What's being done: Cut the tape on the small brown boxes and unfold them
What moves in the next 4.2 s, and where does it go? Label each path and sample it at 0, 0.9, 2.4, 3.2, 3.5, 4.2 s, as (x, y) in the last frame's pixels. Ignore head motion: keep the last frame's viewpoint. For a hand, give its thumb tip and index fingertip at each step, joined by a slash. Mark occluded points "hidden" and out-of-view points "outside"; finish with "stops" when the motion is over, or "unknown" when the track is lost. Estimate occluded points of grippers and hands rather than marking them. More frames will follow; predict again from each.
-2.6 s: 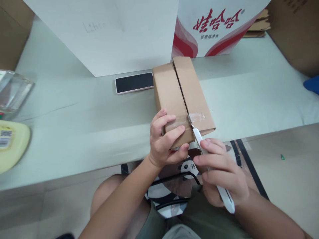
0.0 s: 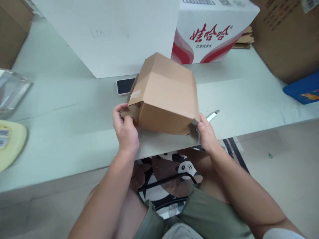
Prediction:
small brown cardboard box: (163, 95) (177, 95) (155, 102) (179, 99) outside (244, 36)
left hand: (129, 114)/(129, 105) (157, 119)/(141, 105) (108, 101)/(117, 101) (110, 104)/(120, 105) (118, 105)/(124, 110) (113, 99)/(123, 110)
right hand: (198, 122)/(186, 115) (194, 120)/(205, 109) (206, 114)/(203, 111) (219, 122)/(215, 130) (299, 122)/(303, 133) (225, 115)/(228, 111)

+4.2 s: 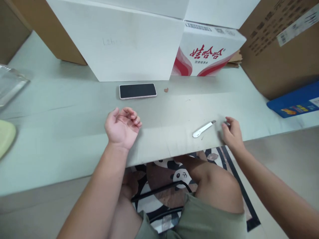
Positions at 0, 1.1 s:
left hand: (119, 103)/(128, 114) (31, 120)/(19, 123)
right hand: (219, 124)/(222, 120) (72, 78)/(54, 65)

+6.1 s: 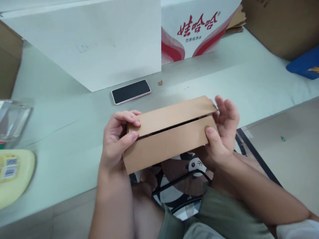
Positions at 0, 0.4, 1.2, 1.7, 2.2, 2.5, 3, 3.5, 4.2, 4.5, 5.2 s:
white utility knife: (216, 112) (216, 112) (216, 112) (216, 112) (216, 112) (216, 112) (216, 112) (249, 137) (240, 146) (259, 154) (287, 166)
small brown cardboard box: (170, 133) (168, 137) (178, 127) (128, 130) (188, 119) (192, 119) (196, 118) stops
left hand: (139, 132)/(132, 124) (143, 135)/(132, 129) (177, 157)/(166, 122) (101, 153)/(117, 141) (171, 135)/(167, 117) (188, 145)/(198, 127) (192, 143)/(199, 125) (200, 146)/(206, 125) (202, 146)/(206, 128) (199, 145)/(201, 127) (201, 145)/(201, 128)
right hand: (207, 131)/(222, 103) (208, 130)/(199, 117) (218, 128)/(203, 106) (188, 151)/(173, 128) (215, 157)/(203, 135) (239, 118)/(219, 110) (207, 114)/(209, 110) (237, 151)/(234, 142) (219, 150)/(217, 149) (227, 151)/(222, 154) (227, 153)/(224, 153)

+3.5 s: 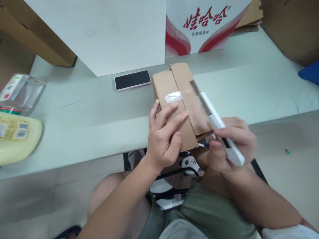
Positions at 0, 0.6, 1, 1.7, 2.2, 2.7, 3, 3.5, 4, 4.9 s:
white utility knife: (217, 123) (199, 125) (202, 127) (206, 129) (200, 126) (245, 121) (209, 101) (201, 100) stops
small brown cardboard box: (180, 106) (179, 107) (177, 107) (179, 107) (179, 107) (181, 106) (178, 105) (157, 100) (164, 100) (156, 126)
left hand: (179, 132)/(188, 114) (180, 132)/(187, 116) (177, 131)/(184, 116) (179, 131)/(183, 116) (180, 130)/(185, 116) (178, 130)/(183, 116) (170, 129)/(177, 115) (116, 108)/(133, 111) (134, 115)/(128, 108) unknown
right hand: (208, 138)/(207, 130) (192, 135)/(191, 134) (198, 136)/(194, 139) (199, 139)/(196, 138) (194, 129)/(189, 134) (239, 138)/(225, 132) (194, 108)/(196, 105) (195, 103)/(185, 112) (191, 114)/(192, 97) (209, 104)/(201, 109)

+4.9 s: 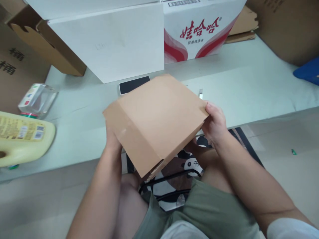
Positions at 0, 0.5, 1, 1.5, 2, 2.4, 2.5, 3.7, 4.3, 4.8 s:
small brown cardboard box: (157, 125) (148, 119) (153, 109) (164, 97) (205, 64) (236, 40) stops
small brown cardboard box: (52, 49) (52, 49) (52, 49) (52, 49) (52, 49) (52, 49) (52, 49) (43, 47) (49, 86) (143, 126)
right hand: (203, 103)/(198, 109) (199, 101)/(201, 105) (200, 99)/(200, 101) (195, 104)/(192, 103) unknown

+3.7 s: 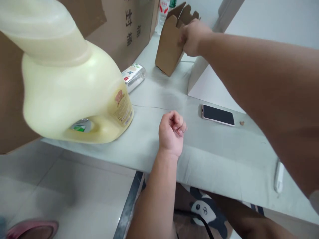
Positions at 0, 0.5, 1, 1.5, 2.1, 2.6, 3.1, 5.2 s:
small brown cardboard box: (174, 40) (195, 87) (295, 194) (313, 198) outside (300, 196) (302, 196) (304, 175)
left hand: (173, 113)/(175, 125) (163, 111)/(165, 118) (279, 158)/(281, 160) (286, 171)/(274, 152) (296, 162)/(276, 160) (286, 177)/(267, 168) (289, 178)/(270, 169) (261, 160)/(244, 150)
right hand: (172, 52)/(180, 45) (218, 104)/(216, 108) outside outside unknown

